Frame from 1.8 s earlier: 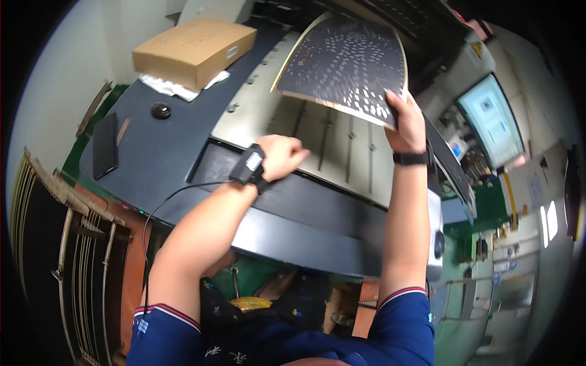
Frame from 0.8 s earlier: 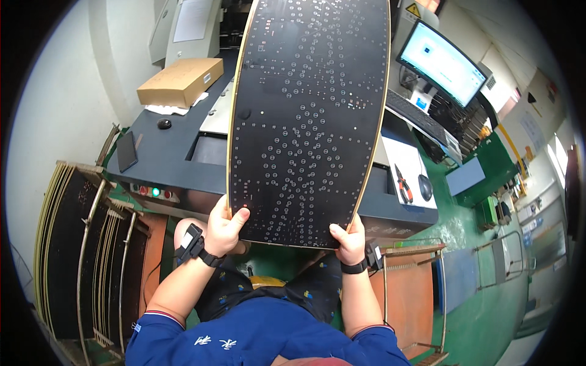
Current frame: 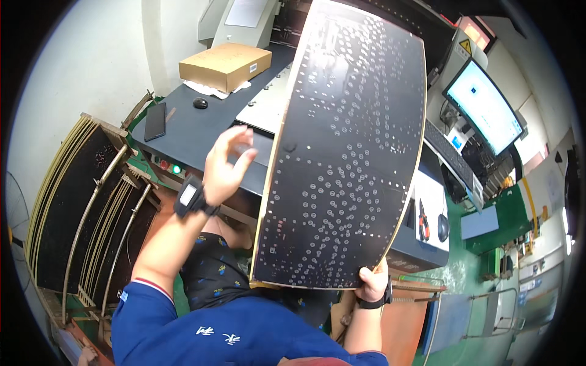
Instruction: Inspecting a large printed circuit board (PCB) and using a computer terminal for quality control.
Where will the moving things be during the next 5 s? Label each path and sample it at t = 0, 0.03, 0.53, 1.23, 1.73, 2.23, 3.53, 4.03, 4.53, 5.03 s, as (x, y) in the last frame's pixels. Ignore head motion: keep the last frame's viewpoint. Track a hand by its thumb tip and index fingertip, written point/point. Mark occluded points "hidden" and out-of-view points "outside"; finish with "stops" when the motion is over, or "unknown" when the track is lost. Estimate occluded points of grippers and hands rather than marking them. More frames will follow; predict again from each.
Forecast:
large black printed circuit board: (350, 137) (354, 138) (378, 138) (327, 149) (316, 148) (312, 154) (337, 31) (322, 141) (310, 88) (305, 81)
left hand: (254, 152)/(244, 129) (259, 145)/(249, 119) (310, 147)/(321, 140) (289, 82)/(305, 62) (288, 66)/(290, 46) (289, 69)/(290, 49) (317, 28)/(310, 19) (271, 107)/(275, 110) (231, 150)/(225, 148) (229, 153)/(223, 153)
right hand: (360, 270)/(366, 242) (362, 271)/(368, 243) (360, 285)/(365, 263) (384, 255)/(389, 230) (407, 230)/(400, 210) (405, 234)/(403, 208) (526, 198)/(511, 152) (355, 209)/(353, 197) (346, 109)/(347, 113) (320, 107)/(332, 102)

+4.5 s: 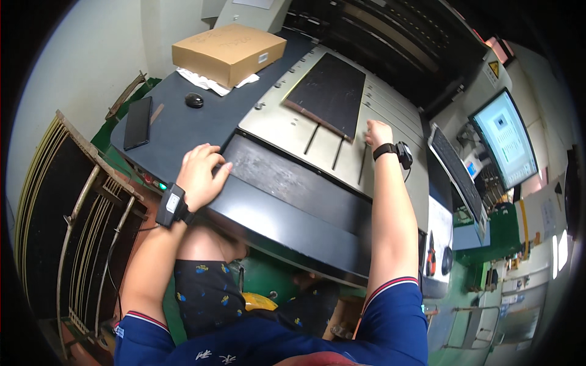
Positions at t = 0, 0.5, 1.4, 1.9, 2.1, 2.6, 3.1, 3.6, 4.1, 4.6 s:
left hand: (232, 166)/(225, 162) (230, 171)/(222, 169) (223, 158)/(216, 157) (236, 149)/(230, 147) (303, 146)/(299, 142) (318, 150)/(315, 147) (313, 142)/(309, 139) (315, 141)/(311, 141) stops
right hand: (369, 120)/(368, 124) (338, 112)/(351, 107) (443, 249)/(452, 241) (440, 258)/(450, 250) (440, 258)/(449, 249) (440, 259)/(449, 250) (439, 254)/(447, 247) (439, 255)/(447, 248) (439, 254)/(448, 246) (439, 255)/(451, 246)

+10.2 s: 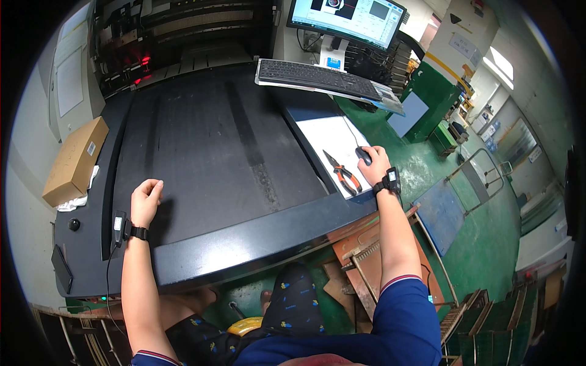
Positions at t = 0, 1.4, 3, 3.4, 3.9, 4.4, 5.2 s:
left hand: (161, 182)/(162, 187) (161, 182)/(162, 187) (162, 182)/(162, 187) (162, 182)/(162, 187) (154, 175)/(156, 180) stops

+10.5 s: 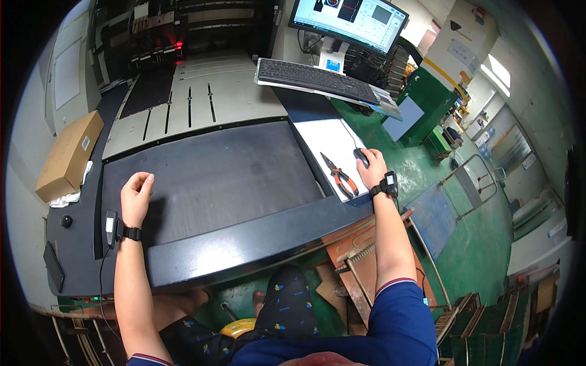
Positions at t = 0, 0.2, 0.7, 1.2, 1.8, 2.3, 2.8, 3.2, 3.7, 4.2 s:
left hand: (151, 176)/(151, 179) (152, 176)/(152, 179) (151, 176)/(152, 179) (152, 176)/(152, 179) (152, 176)/(152, 180) (152, 176)/(152, 180) (147, 174)/(148, 177) (146, 174)/(146, 177) (147, 174)/(146, 176) (135, 171)/(135, 171)
right hand: (360, 161)/(363, 151) (360, 161)/(363, 150) (361, 162)/(365, 151) (362, 162)/(365, 151) (361, 163)/(364, 152) (361, 163)/(364, 153) (360, 161)/(364, 150) (359, 161)/(365, 150) (364, 156)/(373, 147) (400, 242)/(403, 240)

